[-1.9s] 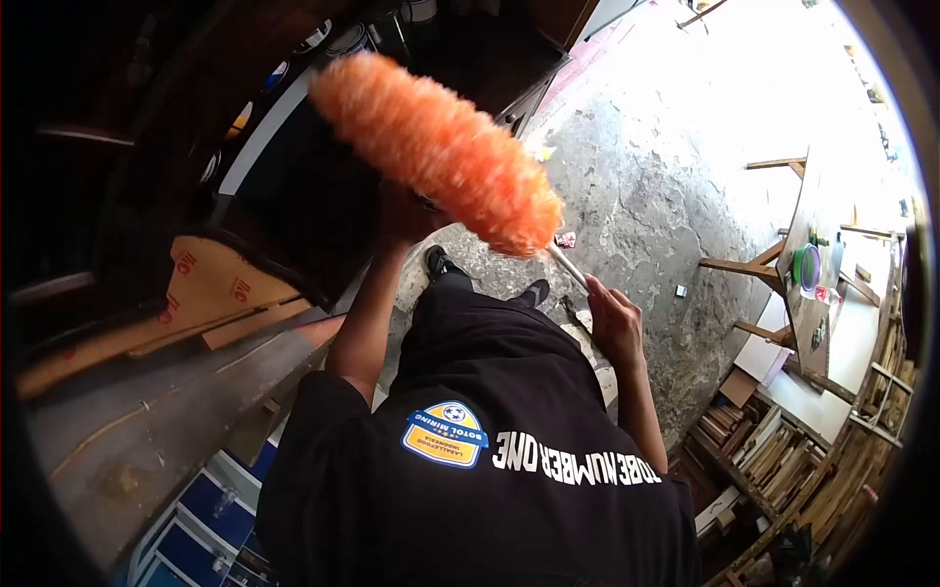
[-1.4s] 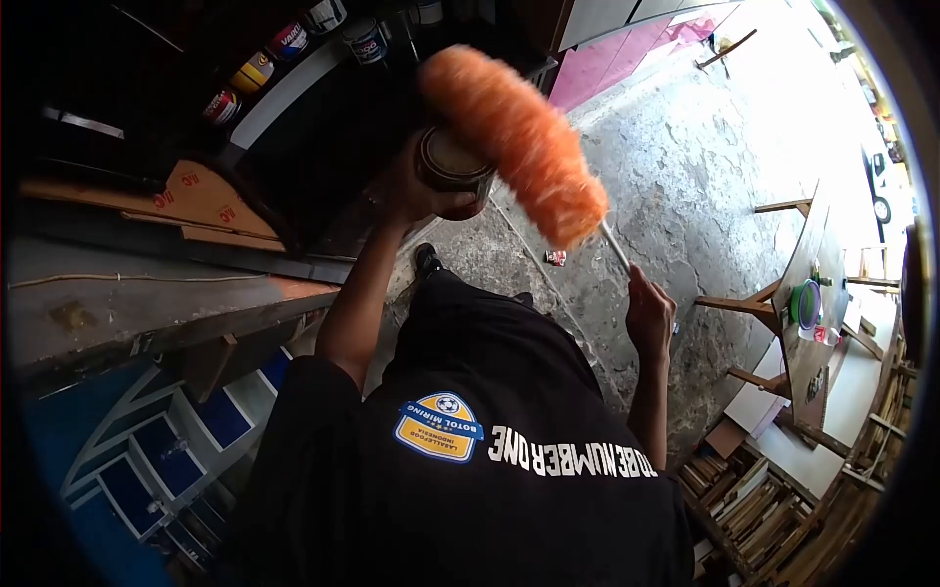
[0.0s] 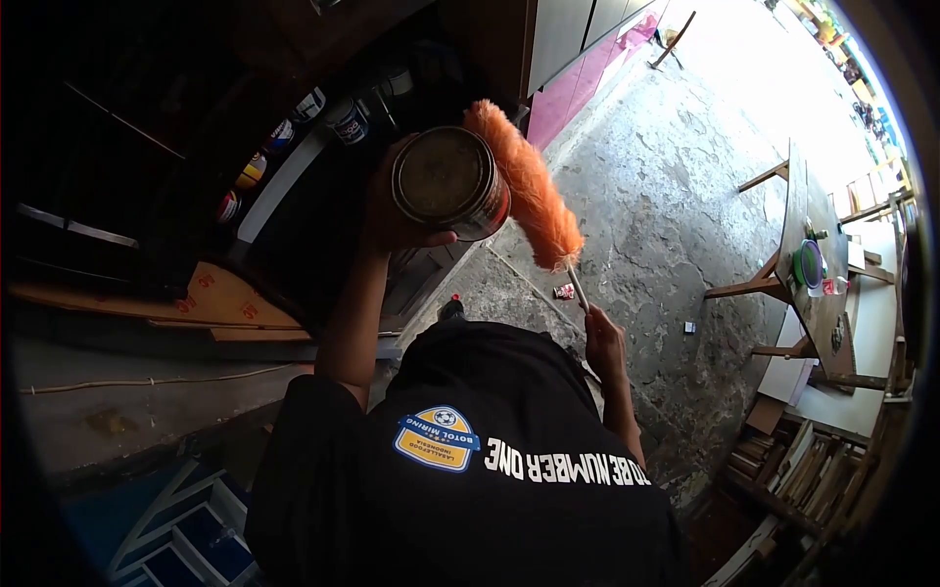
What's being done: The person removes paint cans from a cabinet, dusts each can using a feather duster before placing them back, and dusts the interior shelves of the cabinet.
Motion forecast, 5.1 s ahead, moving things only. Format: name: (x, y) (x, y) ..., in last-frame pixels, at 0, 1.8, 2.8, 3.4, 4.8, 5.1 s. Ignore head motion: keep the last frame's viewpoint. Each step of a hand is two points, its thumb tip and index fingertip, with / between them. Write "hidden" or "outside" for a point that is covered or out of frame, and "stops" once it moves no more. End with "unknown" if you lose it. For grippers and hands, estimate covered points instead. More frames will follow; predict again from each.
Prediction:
orange feather duster: (529, 188) (465, 193) (563, 79) (627, 85) (538, 182) (520, 181)
green paint can: (452, 183) (404, 219) (518, 231) (544, 214) (446, 196) (435, 211)
left hand: (454, 237)/(417, 135) (435, 239)/(403, 175) (478, 254)/(513, 166) (545, 253)/(526, 165) (395, 201)/(424, 149) (378, 248)/(411, 162)
right hand: (590, 316)/(585, 305) (609, 319)/(603, 300) (533, 288)/(559, 218) (559, 271)/(604, 250) (583, 319)/(580, 329) (584, 329)/(582, 338)

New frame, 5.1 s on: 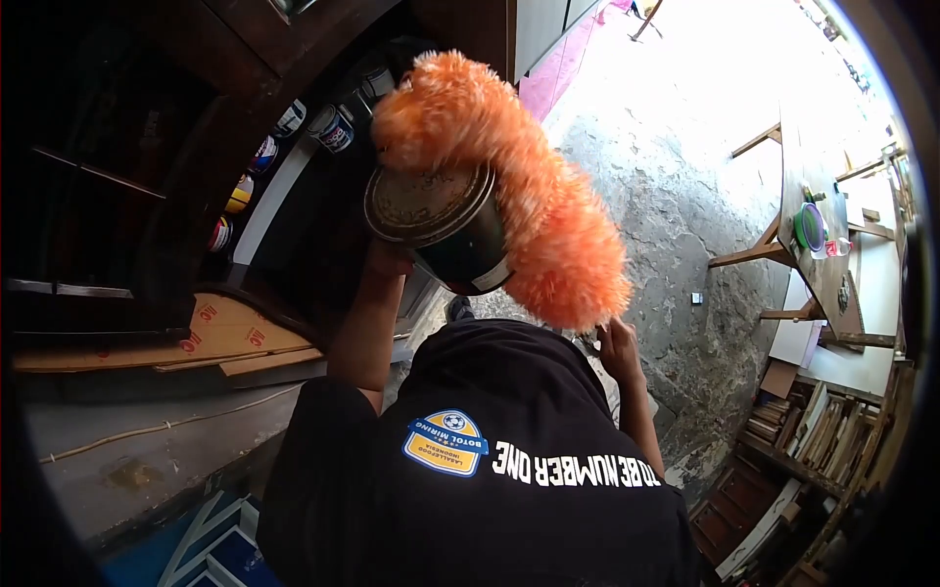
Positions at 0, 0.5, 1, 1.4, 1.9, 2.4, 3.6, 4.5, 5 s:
orange feather duster: (521, 176) (523, 185) (522, 168) (544, 170) (450, 203) (561, 74) (490, 151) (520, 172) (507, 154)
green paint can: (441, 223) (438, 211) (437, 197) (454, 190) (475, 212) (499, 236) (410, 227) (393, 230) (417, 231)
left hand: (385, 270)/(407, 172) (376, 231)/(403, 181) (377, 230)/(383, 161) (439, 251)/(410, 151) (451, 231)/(445, 185) (418, 202)/(475, 182) (402, 253)/(388, 159) (307, 266)/(388, 119) (427, 247)/(372, 148)
right hand: (601, 322)/(600, 331) (604, 312)/(606, 318) (599, 314)/(596, 319) (621, 303)/(622, 314) (642, 318)/(644, 322) (533, 310)/(561, 244) (593, 317)/(595, 327) (592, 324)/(595, 337) (629, 321)/(632, 327)

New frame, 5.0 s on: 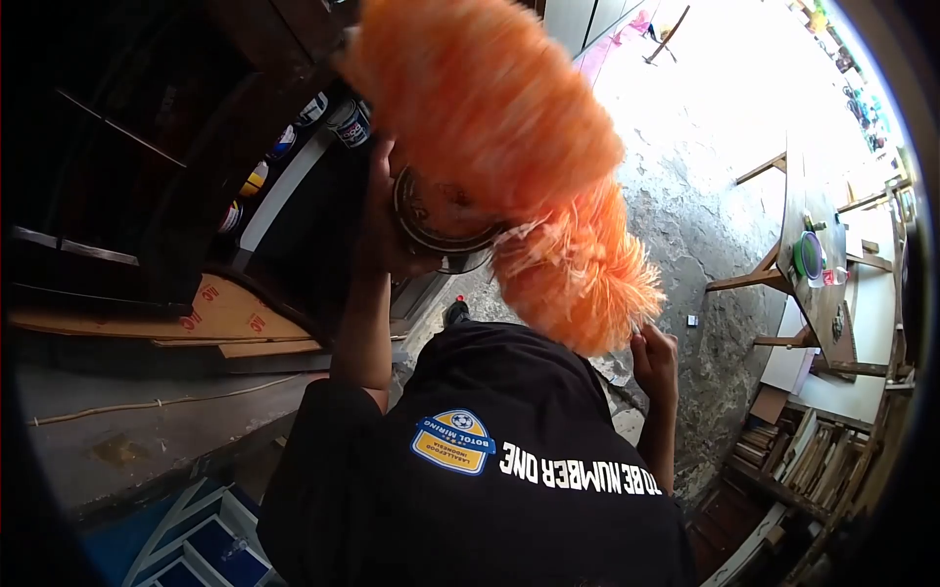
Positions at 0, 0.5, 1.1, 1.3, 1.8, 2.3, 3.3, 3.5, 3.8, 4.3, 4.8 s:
orange feather duster: (529, 161) (539, 144) (606, 94) (704, 122) (512, 132) (517, 197) (556, 206) (558, 212) (591, 284) (617, 281) (598, 239)
green paint can: (445, 223) (470, 215) (558, 250) (584, 216) (450, 202) (422, 215) (482, 185) (505, 188) (506, 185) (400, 79) (401, 60)
left hand: (452, 240)/(409, 138) (467, 251)/(419, 149) (529, 292)/(532, 160) (549, 279)/(530, 168) (451, 260)/(433, 169) (344, 187)/(369, 168) (475, 234)/(423, 155) (502, 237)/(447, 164) (506, 213)/(439, 166) (422, 88)/(367, 92) (368, 54)/(345, 56)
right hand: (634, 330)/(636, 336) (627, 300)/(632, 312) (550, 316)/(574, 257) (560, 288)/(610, 247) (616, 309)/(612, 321) (638, 327)/(642, 341) (642, 328)/(644, 343) (645, 328)/(648, 340) (641, 335)/(644, 345) (603, 270)/(609, 254) (569, 218)/(577, 200)

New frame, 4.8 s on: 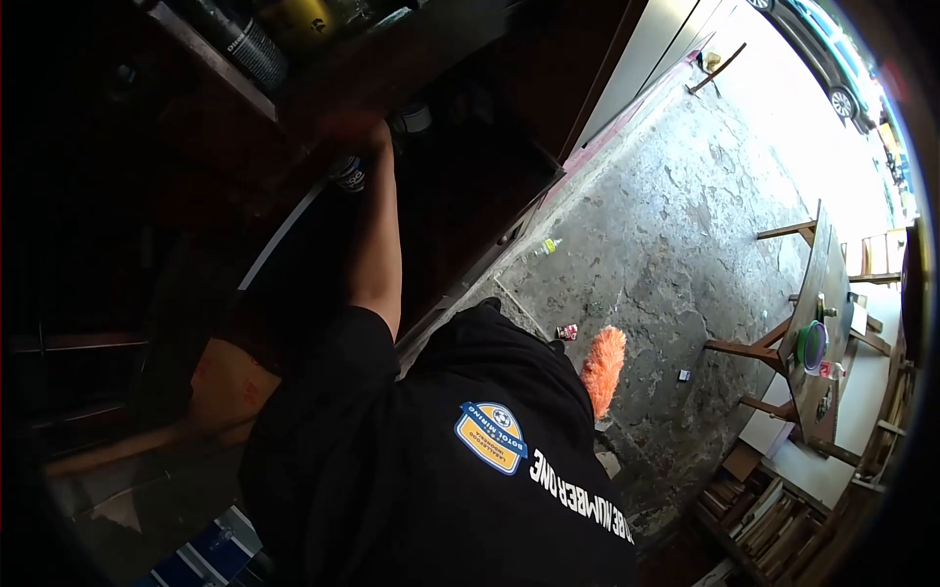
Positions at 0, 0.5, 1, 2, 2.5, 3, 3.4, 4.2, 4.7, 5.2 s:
orange feather duster: (602, 373) (599, 356) (603, 360) (605, 370) (608, 300) (552, 313) (649, 333) (642, 357) (661, 395) (666, 396)
green paint can: (403, 154) (410, 114) hidden hidden hidden (350, 138) stops
white and blue paint can: (348, 173) (348, 173) hidden hidden (384, 210) (506, 336) (579, 368) (660, 463) (666, 466) (677, 459)
left hand: (371, 101)/(341, 99) (424, 104)/(378, 90) (387, 103)/(348, 98) (354, 134)/(328, 152) (405, 219)/(358, 207) (527, 342)/(504, 284) (586, 393)/(567, 334) (656, 495)/(656, 419) (648, 505)/(672, 421) (651, 498)/(690, 413)
right hand: (578, 343)/(592, 323) (589, 343)/(602, 322) (592, 345)/(597, 337) (592, 352)/(604, 328) (622, 406)/(618, 418) (653, 417)/(656, 421) (678, 450)/(676, 446) (649, 472)/(645, 468) (673, 473)/(670, 471) (676, 480)/(672, 482)

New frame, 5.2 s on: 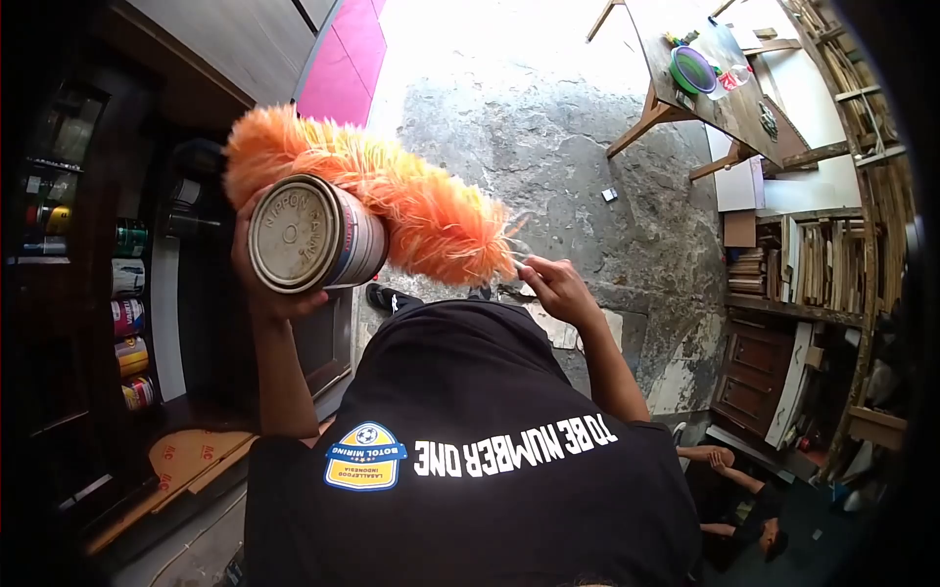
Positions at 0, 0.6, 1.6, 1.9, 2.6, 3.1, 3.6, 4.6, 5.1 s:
orange feather duster: (385, 198) (412, 133) (407, 214) (417, 161) (476, 203) (478, 186) (464, 197) (461, 0) (345, 13)
white and blue paint can: (317, 235) (274, 225) (261, 184) (279, 203) (376, 252) (379, 274) (378, 258) (447, 242) (376, 248)
left hand: (322, 296)/(259, 189) (301, 261)/(227, 183) (268, 202)/(228, 180) (308, 229)/(227, 174) (410, 311)/(335, 183) (398, 324)/(355, 204) (397, 312)/(349, 187) (444, 303)/(391, 180) (420, 304)/(320, 205)
right hand: (523, 270)/(530, 277) (516, 262)/(510, 262) (480, 274)/(474, 245) (491, 271)/(490, 255) (541, 283)/(543, 291) (565, 282)/(564, 290) (547, 280)/(547, 285) (477, 318)/(465, 194) (438, 279)/(459, 217)

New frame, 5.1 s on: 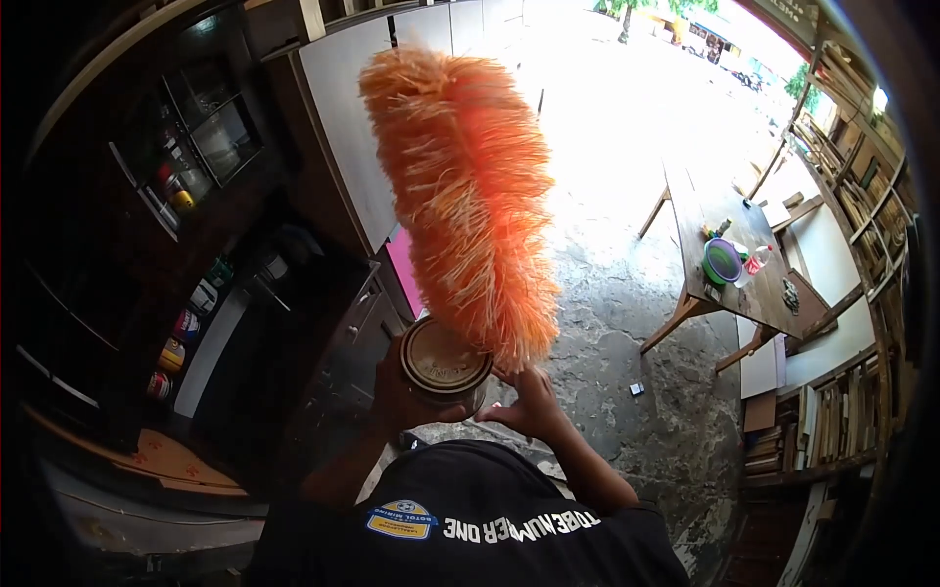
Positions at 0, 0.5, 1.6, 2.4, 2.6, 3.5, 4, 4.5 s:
orange feather duster: (467, 205) (450, 349) (431, 399) (383, 390) (440, 310) (425, 300) (397, 304) (383, 319)
white and blue paint can: (446, 367) (363, 341) (358, 329) (365, 303) (362, 301) (385, 350) (390, 383) (367, 386)
left hand: (465, 410)/(423, 326) (319, 409)/(319, 341) (376, 386)/(339, 309) (390, 340)/(351, 283) (390, 336)/(345, 277) (396, 399)/(365, 325) (407, 410)/(353, 344) (391, 423)/(346, 364)
right hand: (479, 402)/(504, 365) (527, 418)/(529, 428) (506, 417)/(508, 425) (498, 418)/(493, 419) (530, 397)/(521, 401) (514, 399)/(512, 409) (547, 384)/(544, 381) (514, 359)/(512, 353)

